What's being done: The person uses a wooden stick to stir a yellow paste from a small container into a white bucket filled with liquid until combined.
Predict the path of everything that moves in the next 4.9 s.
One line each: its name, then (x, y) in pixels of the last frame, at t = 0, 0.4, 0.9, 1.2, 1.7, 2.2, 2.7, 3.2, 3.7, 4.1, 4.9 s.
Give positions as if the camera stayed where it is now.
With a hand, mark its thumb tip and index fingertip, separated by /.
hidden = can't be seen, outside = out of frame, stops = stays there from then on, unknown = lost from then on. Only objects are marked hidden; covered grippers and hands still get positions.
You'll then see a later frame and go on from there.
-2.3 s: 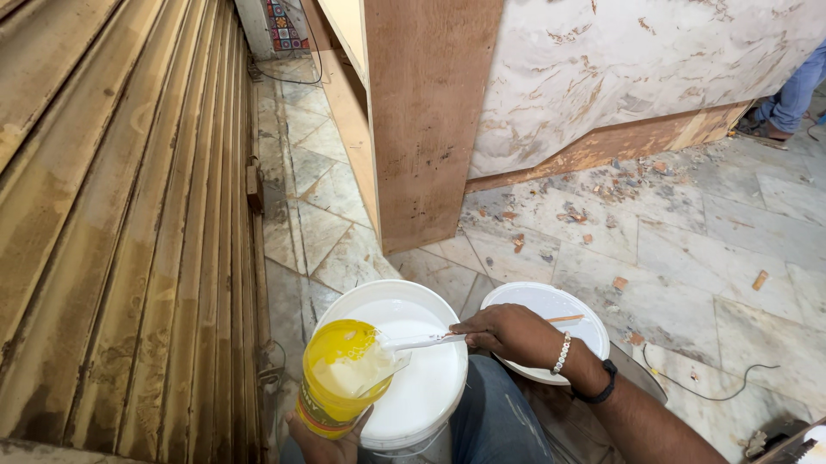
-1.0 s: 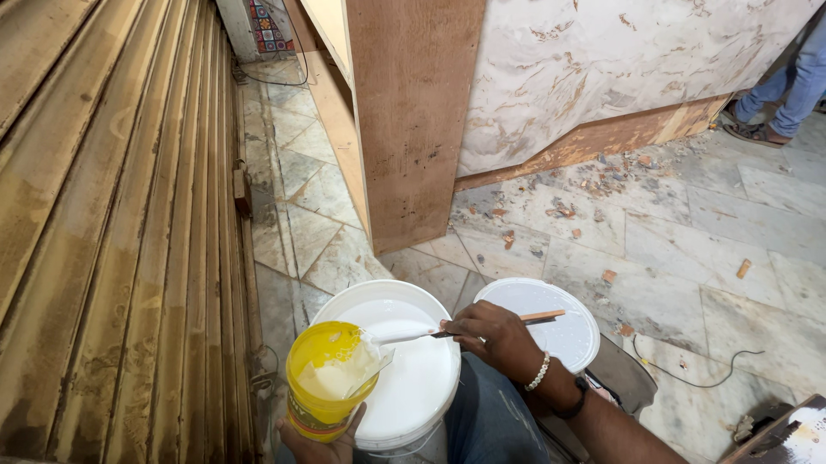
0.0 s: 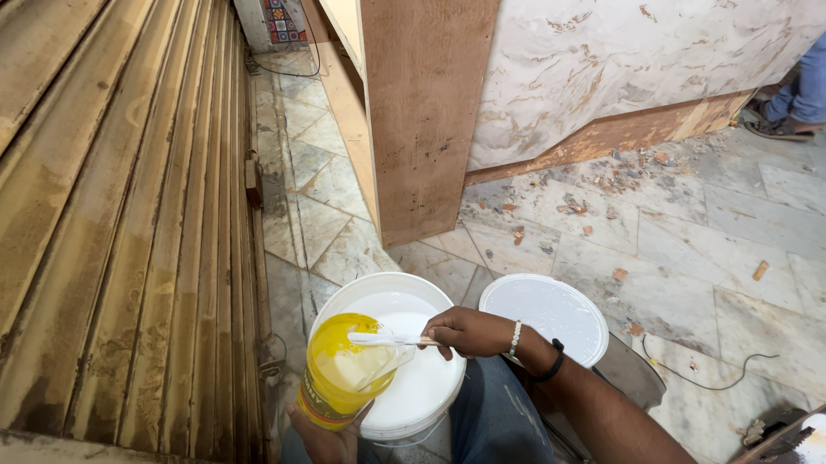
small yellow container: (346, 369) (346, 370) (334, 369) stops
wooden stirring stick: (445, 342) (474, 341) (473, 325) (451, 319) (445, 324) (460, 326) (461, 327) (456, 309) (451, 312) (426, 320) (463, 325)
left hand: (284, 402)/(322, 363) (285, 402)/(324, 359) (280, 410)/(313, 379) (277, 409)/(308, 374) (275, 409)/(305, 374) (274, 410)/(307, 371) (275, 411)/(310, 371) (275, 415)/(300, 377) (280, 411)/(309, 376) stops
right hand: (429, 332)/(426, 348) (466, 331)/(462, 346) (462, 331)/(452, 319) (432, 326)/(433, 327) (426, 331)/(416, 322) (453, 320)/(443, 318) (455, 309)/(440, 320) (443, 316)/(443, 295) (445, 306)/(436, 308) (418, 323)/(413, 314) (455, 332)/(443, 320)

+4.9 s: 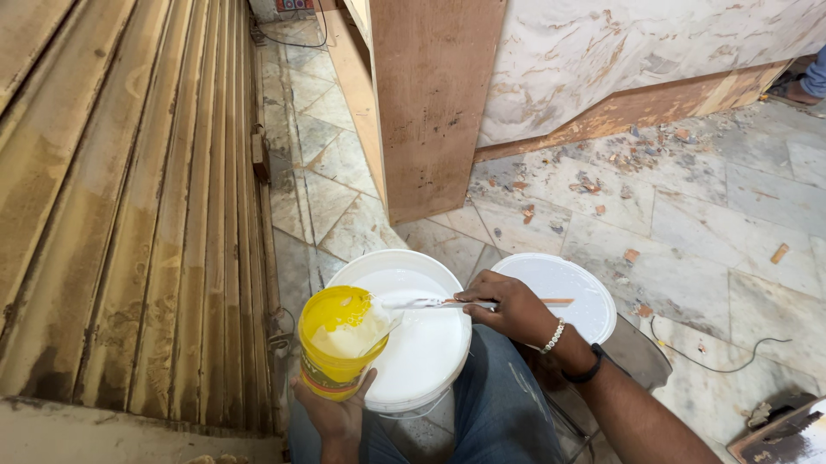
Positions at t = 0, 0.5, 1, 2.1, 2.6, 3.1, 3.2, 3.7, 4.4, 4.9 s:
wooden stirring stick: (475, 303) (434, 302) (470, 301) (468, 317) (459, 323) (486, 314) (485, 308) (467, 303) (448, 305) (449, 300)
right hand: (466, 310)/(454, 298) (430, 317)/(410, 301) (469, 311)/(460, 296) (459, 306)/(456, 321) (445, 306)/(440, 325) (473, 300)/(469, 314) (469, 306)/(467, 311) (455, 311)/(448, 300) (431, 317)/(431, 319) (442, 307)/(435, 295)

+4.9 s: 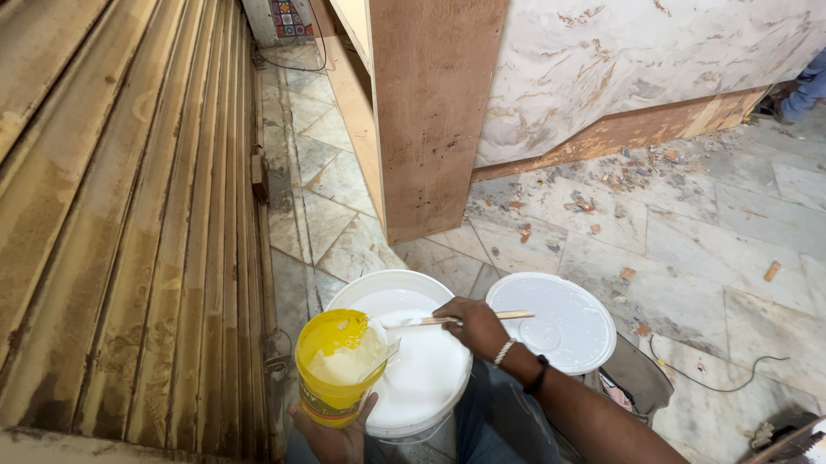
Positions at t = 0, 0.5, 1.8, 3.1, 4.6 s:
small yellow container: (339, 366) (341, 364) (341, 360) (363, 379) (383, 370)
wooden stirring stick: (452, 320) (461, 326) (461, 329) (493, 338) (479, 347)
left hand: (289, 404)/(318, 372) (289, 405)/(319, 372) (288, 406)/(319, 368) (300, 410)/(327, 371) (340, 363)/(362, 341)
right hand: (444, 326)/(437, 315) (454, 332)/(448, 319) (454, 317)/(443, 314) (497, 354)/(475, 331) (474, 357)/(472, 346)

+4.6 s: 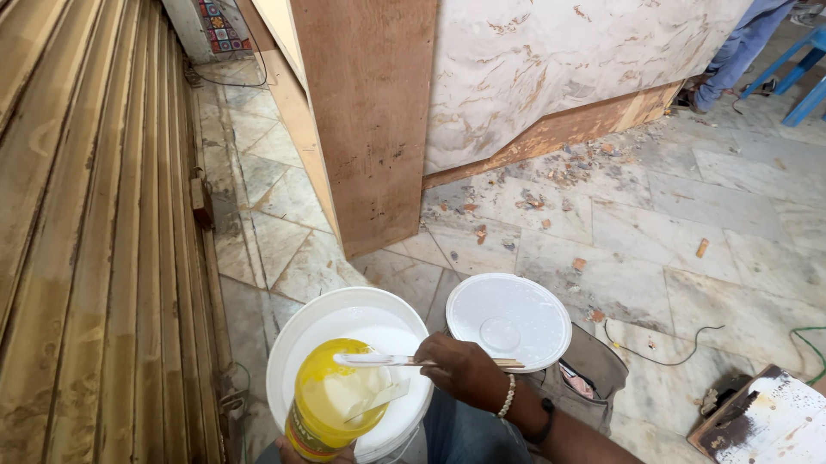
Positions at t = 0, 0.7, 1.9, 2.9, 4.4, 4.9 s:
wooden stirring stick: (429, 361) (424, 357) (412, 368) (437, 333) (417, 350) (429, 344)
left hand: (290, 397)/(314, 369) (286, 403)/(312, 370) (283, 419)/(313, 378) (272, 436)/(304, 389) stops
right hand: (424, 372)/(421, 361) (431, 367)/(423, 351) (417, 375)/(411, 363) (432, 338)/(418, 327) (404, 361)/(394, 350) (430, 349)/(422, 335)

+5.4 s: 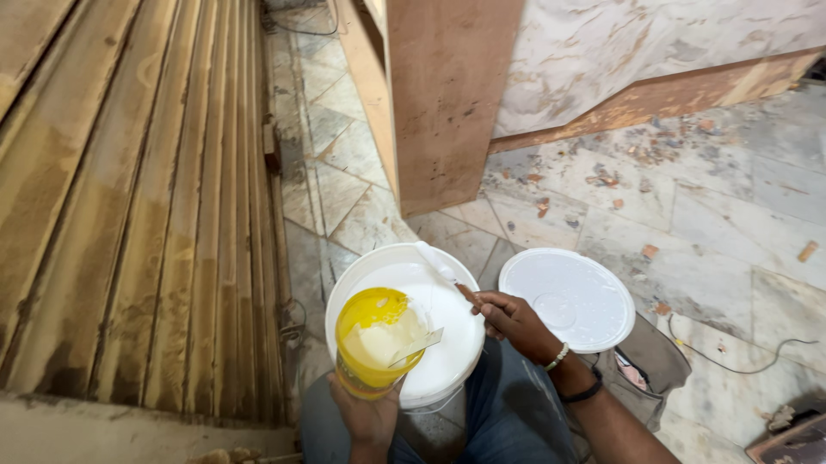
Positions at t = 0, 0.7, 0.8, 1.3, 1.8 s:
wooden stirring stick: (480, 307) (482, 306) (482, 304) (451, 301) (447, 316)
right hand: (482, 308)/(469, 302) (477, 305)/(463, 296) (474, 306)/(468, 289) (458, 298)/(440, 293) (442, 305)/(446, 320)

